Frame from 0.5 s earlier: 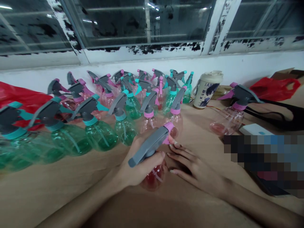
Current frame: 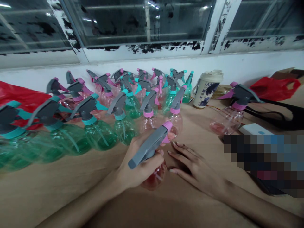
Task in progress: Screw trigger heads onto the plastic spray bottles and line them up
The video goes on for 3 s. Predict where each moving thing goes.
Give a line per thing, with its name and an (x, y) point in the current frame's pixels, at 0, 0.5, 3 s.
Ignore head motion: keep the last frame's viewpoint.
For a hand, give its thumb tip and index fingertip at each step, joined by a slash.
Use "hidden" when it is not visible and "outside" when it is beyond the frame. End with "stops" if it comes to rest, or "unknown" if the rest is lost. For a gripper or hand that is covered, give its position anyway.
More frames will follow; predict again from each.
left hand: (160, 151)/(165, 150) (159, 151)/(171, 145) (159, 156)/(158, 158)
right hand: (175, 172)/(171, 153) (176, 165)/(175, 149) (179, 167)/(176, 148)

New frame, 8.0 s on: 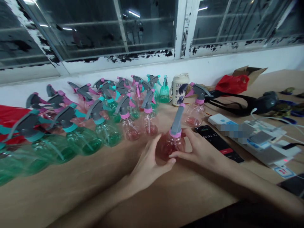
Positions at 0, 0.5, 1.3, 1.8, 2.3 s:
pink spray bottle with grey trigger head: (172, 139) (177, 121) (168, 114) (169, 111) (169, 111)
left hand: (173, 160)/(164, 134) (155, 174)/(156, 156) (156, 174)/(157, 157) (153, 171)/(155, 153) (160, 156)/(163, 144)
right hand: (174, 153)/(175, 135) (177, 132)/(178, 118) (169, 123)/(171, 108) (202, 94)/(210, 86) (205, 93)/(206, 94)

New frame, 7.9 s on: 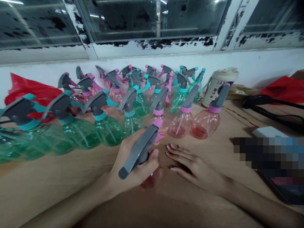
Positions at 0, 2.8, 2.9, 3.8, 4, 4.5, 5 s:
pink spray bottle with grey trigger head: hidden (147, 164) (147, 164) (147, 164) (147, 164) (147, 166) (162, 162)
right hand: (175, 171)/(166, 155) (175, 171)/(166, 154) (175, 171)/(166, 154) (175, 171)/(166, 154) (175, 171)/(166, 155) (173, 180)/(166, 153) (167, 200)/(165, 149)

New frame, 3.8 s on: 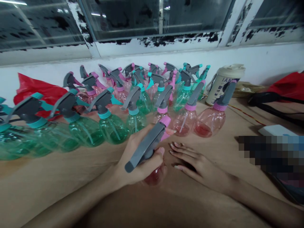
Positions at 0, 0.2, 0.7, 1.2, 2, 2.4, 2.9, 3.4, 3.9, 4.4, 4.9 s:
pink spray bottle with grey trigger head: (153, 161) (152, 161) (152, 163) (166, 158) (193, 165) (204, 164) (242, 140) (246, 109) (241, 110) (239, 114) (239, 114)
right hand: (179, 169)/(170, 152) (179, 169)/(169, 152) (177, 177)/(170, 150) (172, 196)/(170, 147) (194, 204)/(195, 158) (208, 200)/(204, 155) (248, 166)/(245, 133) (247, 124)/(244, 105) (243, 126)/(235, 102) (254, 158)/(248, 149) (129, 203)/(124, 198)

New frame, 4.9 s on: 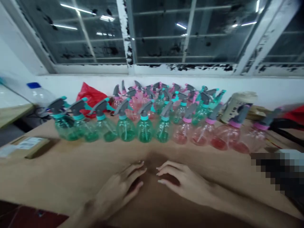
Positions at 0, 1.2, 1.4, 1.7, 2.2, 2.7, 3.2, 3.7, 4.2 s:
green spray bottle with grey trigger head: (63, 122) (30, 130) outside (81, 166) (186, 154) (192, 147) stops
left hand: (139, 183)/(148, 170) (54, 131)/(45, 129) (38, 150)/(32, 145) (106, 172)/(100, 155) (193, 166)/(177, 143) (192, 162)/(182, 140) (191, 163)/(182, 140) (192, 164)/(182, 143) (191, 162)/(183, 143)
right hand: (163, 181)/(158, 177) (123, 178)/(116, 176) (127, 179)/(122, 174) (144, 185)/(142, 155) (186, 179)/(183, 147) (190, 174)/(187, 145) stops

